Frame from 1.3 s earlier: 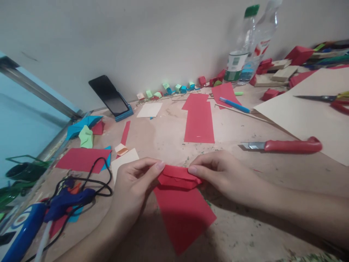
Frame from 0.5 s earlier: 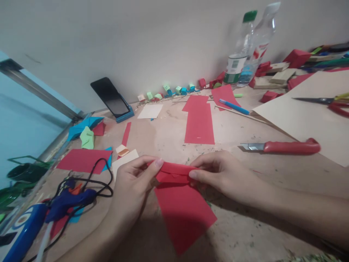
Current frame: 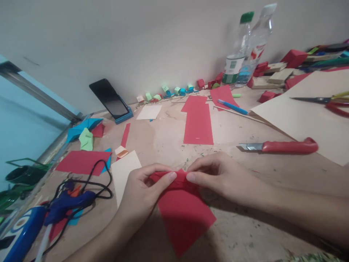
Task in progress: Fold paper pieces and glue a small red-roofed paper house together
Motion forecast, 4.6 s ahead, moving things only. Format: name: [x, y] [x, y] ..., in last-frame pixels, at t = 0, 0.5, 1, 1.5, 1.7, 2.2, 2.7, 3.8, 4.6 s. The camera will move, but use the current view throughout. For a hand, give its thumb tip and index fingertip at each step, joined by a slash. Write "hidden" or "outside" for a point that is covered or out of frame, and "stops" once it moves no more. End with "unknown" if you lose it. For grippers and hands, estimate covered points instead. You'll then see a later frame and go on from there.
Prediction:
folded red paper piece: [176, 180] [177, 184] [182, 179] [181, 162] [184, 165] [183, 178] [179, 181] [180, 187] [181, 180]
left hand: [176, 172]/[176, 177] [177, 175]/[179, 182] [174, 169]/[176, 182] [183, 178]/[182, 188] [183, 177]/[182, 179] [174, 175]/[181, 169] [170, 167]/[174, 169] [179, 183]/[182, 180] [179, 180]/[182, 172]
right hand: [186, 177]/[185, 186] [185, 175]/[192, 193] [188, 164]/[196, 175] [183, 175]/[188, 173] [184, 174]/[187, 178] [186, 171]/[188, 176] [188, 178]/[184, 179] [188, 181]/[184, 189] [187, 179]/[181, 174]

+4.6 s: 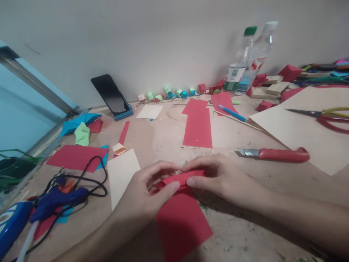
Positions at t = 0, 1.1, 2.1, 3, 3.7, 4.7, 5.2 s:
folded red paper piece: [180, 181] [180, 191] [184, 184] [176, 179] [171, 184] [172, 192] [175, 194]
left hand: [178, 181]/[181, 173] [181, 184]/[185, 188] [179, 188]/[185, 177] [173, 178]/[174, 173] [167, 177]/[172, 172] [172, 184]/[180, 179] [172, 179]/[174, 170]
right hand: [186, 180]/[180, 175] [184, 182]/[185, 192] [182, 176]/[180, 178] [192, 178]/[181, 176] [186, 204]/[173, 200] [189, 206]/[177, 206] [187, 184]/[184, 188]

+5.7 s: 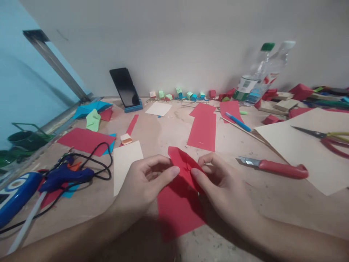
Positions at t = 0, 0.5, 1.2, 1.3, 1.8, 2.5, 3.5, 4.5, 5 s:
folded red paper piece: [184, 167] [185, 177] [185, 186] [184, 189] [183, 194] [190, 191] [191, 198] [190, 197] [180, 192]
left hand: [180, 169]/[178, 176] [179, 173]/[174, 175] [176, 175]/[177, 175] [175, 175]/[172, 172] [181, 176]/[177, 171] [183, 177]/[183, 174] [183, 176]/[184, 178] [183, 178]/[185, 183] [172, 174]/[173, 182]
right hand: [192, 166]/[198, 173] [185, 167]/[187, 175] [183, 175]/[184, 190] [182, 178]/[185, 194] [180, 178]/[174, 179] [183, 176]/[182, 175] [184, 174]/[183, 183] [183, 177]/[183, 185] [185, 175]/[184, 176]

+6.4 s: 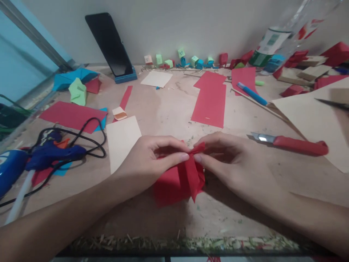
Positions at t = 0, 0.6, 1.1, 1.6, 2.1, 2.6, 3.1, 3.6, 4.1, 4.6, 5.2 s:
folded red paper piece: [193, 170] [197, 179] [204, 172] [200, 183] [183, 177] [184, 176] [183, 172] [182, 174] [184, 176] [185, 179] [198, 172]
left hand: [188, 155]/[192, 155] [188, 157]/[191, 160] [191, 157]/[195, 155] [186, 161]/[190, 164] [175, 157]/[180, 162] [178, 157]/[183, 160] [177, 150]/[183, 157] [178, 154]/[187, 160] [180, 155]/[188, 162] [182, 160]/[189, 163] [187, 158]/[192, 157]
right hand: [195, 155]/[195, 154] [193, 156]/[191, 162] [199, 151]/[194, 140] [195, 165]/[178, 152] [197, 152]/[189, 151] [189, 164]/[184, 165] [192, 161]/[188, 161] [192, 162]/[191, 165] [192, 161]/[188, 167] [191, 165]/[187, 169] [196, 154]/[195, 158]

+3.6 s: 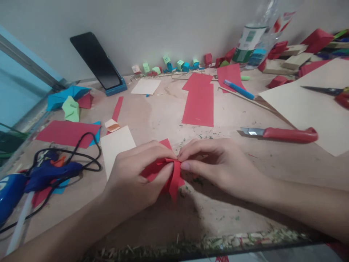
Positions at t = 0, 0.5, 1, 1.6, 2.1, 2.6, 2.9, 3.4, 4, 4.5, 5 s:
folded red paper piece: [173, 178] [175, 179] [177, 183] [190, 174] [193, 176] [185, 182] [189, 186] [178, 182] [181, 182] [180, 183] [176, 181]
left hand: [168, 158]/[177, 163] [170, 159]/[177, 165] [173, 163]/[180, 165] [178, 161]/[183, 159] [179, 161]/[183, 161] [181, 163]/[182, 164] [182, 168]/[182, 166] [173, 165]/[176, 163] [172, 163]/[180, 158] [176, 164]/[180, 163] [172, 160]/[180, 167]
right hand: [182, 164]/[181, 168] [181, 164]/[178, 170] [181, 168]/[178, 172] [187, 156]/[186, 160] [186, 157]/[181, 163] [186, 164]/[180, 167] [189, 165]/[179, 172] [185, 165]/[180, 168] [187, 164]/[181, 167] [187, 164]/[181, 166] [178, 158]/[180, 162]

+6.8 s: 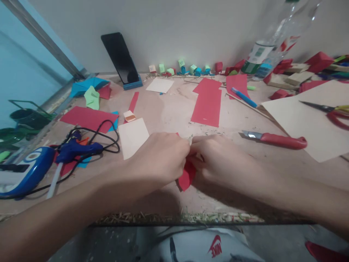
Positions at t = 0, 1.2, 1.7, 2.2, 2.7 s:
folded red paper piece: [187, 175] [192, 149] [194, 150] [196, 149] [194, 145]
left hand: [178, 155]/[177, 163] [188, 154]/[196, 135] [189, 148]/[204, 139] [189, 149]/[205, 138] [192, 157]/[193, 134]
right hand: [198, 161]/[194, 167] [194, 142]/[197, 148] [196, 145]/[195, 148] [196, 153]/[195, 152] [197, 151]/[202, 154]

